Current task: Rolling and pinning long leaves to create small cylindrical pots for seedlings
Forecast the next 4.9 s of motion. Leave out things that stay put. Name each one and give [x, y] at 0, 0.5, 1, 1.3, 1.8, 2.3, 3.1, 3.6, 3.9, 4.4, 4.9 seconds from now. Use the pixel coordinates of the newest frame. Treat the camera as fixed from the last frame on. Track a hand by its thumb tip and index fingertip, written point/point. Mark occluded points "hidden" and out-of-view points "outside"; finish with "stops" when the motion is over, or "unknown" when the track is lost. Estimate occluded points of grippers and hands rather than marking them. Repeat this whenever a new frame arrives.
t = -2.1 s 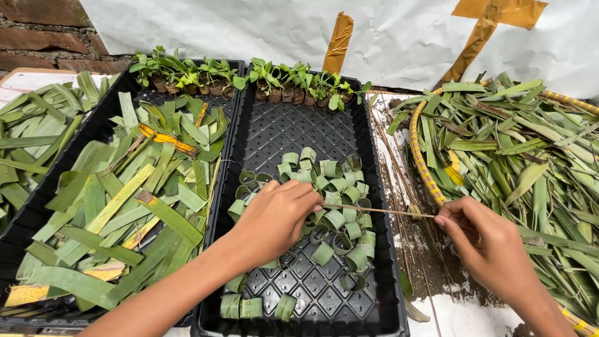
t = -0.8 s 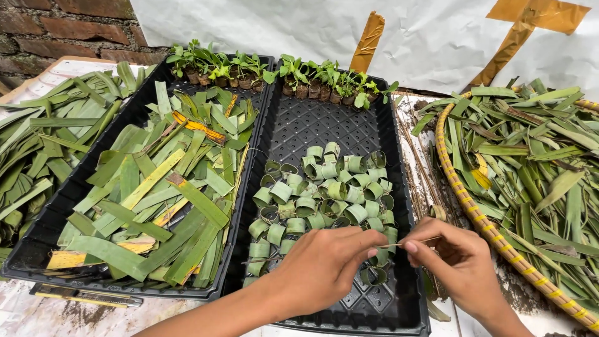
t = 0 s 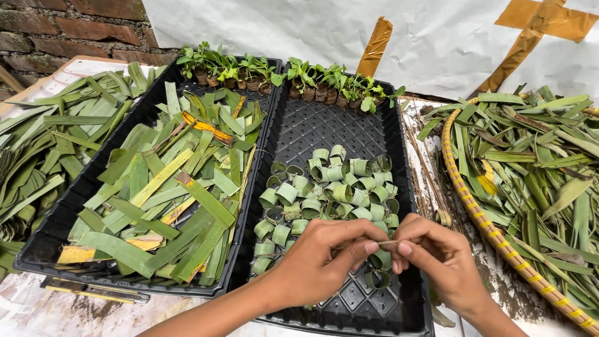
thin wooden stick: [387, 242] [352, 200] [367, 221] [360, 240] [354, 238] [348, 236] stops
green leaf strip: hidden hidden hidden hidden hidden hidden hidden [174, 168] [176, 158] [178, 150] [170, 173]
left hand: [377, 242]/[384, 252] [349, 210]/[360, 198] [337, 212]/[348, 204] [309, 213]/[320, 212] [215, 198]/[227, 199] [156, 195]/[159, 176] [158, 216]/[173, 196] [152, 201]/[154, 179] [146, 191]/[151, 162] [147, 184]/[150, 183] [144, 189]/[145, 188]
right hand: [399, 246]/[395, 253] [440, 232]/[440, 210] [394, 241]/[381, 232] [371, 248]/[369, 241] [278, 201]/[279, 190] [181, 184]/[164, 165] [181, 158]/[181, 155] [191, 161]/[193, 159] [192, 146]/[198, 150] [202, 137]/[191, 125] [182, 162]/[178, 156]

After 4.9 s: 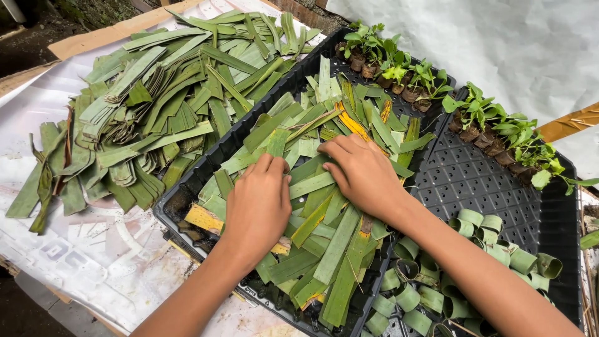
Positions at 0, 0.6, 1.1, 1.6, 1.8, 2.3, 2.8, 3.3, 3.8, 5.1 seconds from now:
thin wooden stick: [465, 329] [465, 329] [465, 329] [465, 329] [465, 329] [465, 329] [465, 329] [465, 329] [465, 329] [511, 306]
green leaf strip: [307, 168] [338, 168] [449, 270] outside [512, 334] [508, 336] [552, 332] [552, 326] [575, 327] [518, 298]
left hand: [283, 180]/[284, 178] [307, 189]/[312, 186] [449, 257]/[451, 251] [523, 335]/[530, 336] [518, 335]/[516, 334] [501, 315]/[510, 326] [539, 313]/[557, 314] [543, 329]/outside outside [527, 302]/[523, 303]
right hand: [327, 164]/[322, 154] [371, 170]/[366, 168] [521, 279]/[525, 272] outside outside/[566, 324] outside outside outside outside [538, 333]/[527, 320]

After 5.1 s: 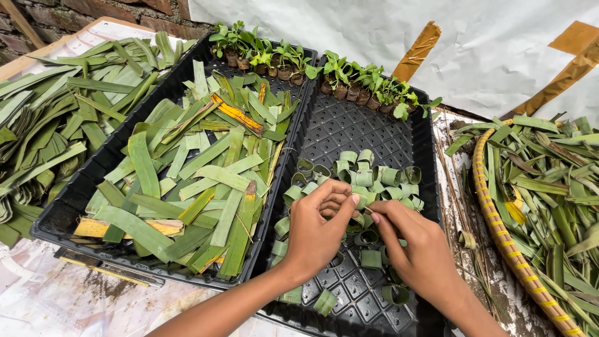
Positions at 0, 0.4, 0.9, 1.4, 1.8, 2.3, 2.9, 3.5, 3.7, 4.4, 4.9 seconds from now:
thin wooden stick: [369, 211] [372, 211] [376, 214] [377, 215] [374, 212] [377, 212] [372, 210] [373, 213] [375, 213] [379, 217] [382, 220]
green leaf strip: [361, 199] [368, 203] [372, 202] [373, 204] [372, 202] [371, 205] [367, 209] [366, 211] [369, 210] [372, 217] [370, 216]
left hand: [358, 198]/[359, 200] [366, 208]/[366, 209] [371, 207]/[369, 202] [373, 219]/[374, 215] [367, 208]/[373, 206] [365, 205]/[370, 210] [362, 204]/[365, 209] [362, 205]/[369, 211] [368, 214]/[377, 214] [374, 219]/[366, 225] [374, 215]/[373, 221]
right hand: [375, 219]/[370, 213] [380, 219]/[375, 218] [384, 217]/[378, 215] [383, 223]/[376, 219] [381, 215]/[383, 212] [383, 219]/[376, 216] [385, 222]/[375, 214] [380, 219]/[375, 221] [380, 218]/[375, 219] [381, 222]/[379, 231] [395, 217]/[386, 230]

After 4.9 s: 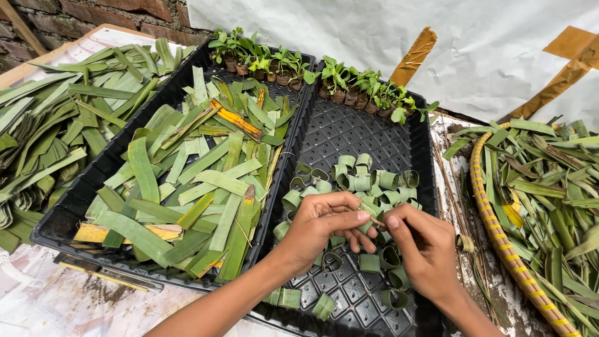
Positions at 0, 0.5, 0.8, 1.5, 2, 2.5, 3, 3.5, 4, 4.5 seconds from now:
thin wooden stick: [378, 222] [400, 207] [383, 215] [351, 206] hidden hidden hidden hidden hidden hidden
green leaf strip: [366, 218] [349, 209] [366, 209] [321, 211] hidden hidden hidden hidden hidden hidden
left hand: [370, 218]/[369, 224] [354, 208]/[351, 212] [362, 209]/[367, 213] [311, 205]/[318, 206] [183, 165]/[195, 145] [199, 173]/[198, 154] [198, 173]/[200, 164] [170, 154]/[178, 141] [180, 161]/[187, 152] [184, 165]/[191, 160]
right hand: [391, 219]/[383, 232] [386, 213]/[391, 205] [367, 233]/[357, 213] [358, 222]/[366, 213] [293, 197]/[303, 178] [231, 169]/[224, 153] [211, 198]/[209, 183] [220, 189]/[219, 171] [226, 215]/[212, 196] [229, 222]/[225, 208]

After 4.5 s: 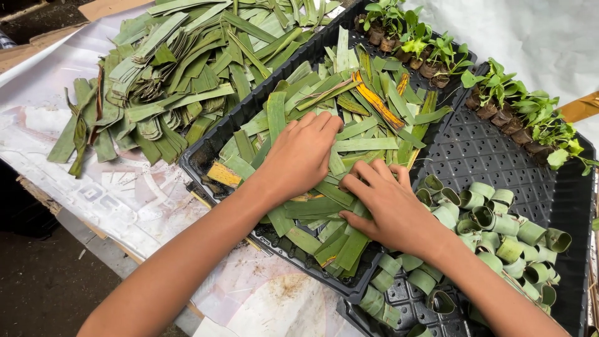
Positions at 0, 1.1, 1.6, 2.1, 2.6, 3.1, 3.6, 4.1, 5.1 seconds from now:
green leaf strip: hidden [395, 171] [398, 172] [401, 173] [361, 192] [360, 200] [341, 204] [339, 201] [595, 269]
bunch of green leaf strips: [328, 195] [370, 192] [351, 181] [342, 183] [337, 200] [340, 204] [356, 211] stops
left hand: [327, 140]/[334, 136] [373, 173]/[377, 162] [355, 155]/[356, 159] [342, 152]/[332, 157] [361, 171]/[343, 175] [367, 174]/[359, 181] [367, 173]/[361, 180] [363, 168]/[347, 173] [549, 281]/[546, 293]
right hand: [346, 214]/[348, 198] [383, 178]/[382, 159] [404, 169]/[400, 171] [409, 170]/[417, 156] [378, 190]/[383, 164] [392, 175]/[395, 163] [381, 180]/[385, 168] [382, 180]/[383, 174] outside

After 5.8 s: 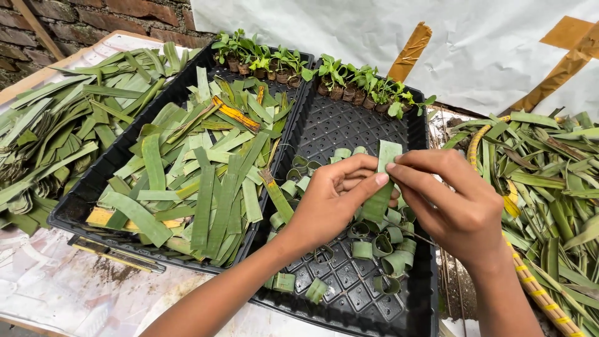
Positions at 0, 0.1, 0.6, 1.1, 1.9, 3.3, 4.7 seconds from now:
thin wooden stick: [419, 238] [419, 238] hidden hidden hidden [371, 217] [357, 183]
green leaf strip: [382, 183] [377, 174] [357, 177] [352, 172] [346, 172] [358, 179] [348, 169]
left hand: [386, 179]/[396, 173] [380, 175]/[389, 169] [346, 166]/[363, 162] [349, 171]/[354, 162] [344, 173]/[352, 160] [351, 186]/[356, 184] [342, 172]/[343, 170]
right hand: [399, 175]/[393, 169] [391, 177]/[386, 168] [364, 177]/[361, 161] [357, 176]/[350, 161] [356, 177]/[349, 177] [382, 225]/[386, 219] [361, 180]/[352, 186]

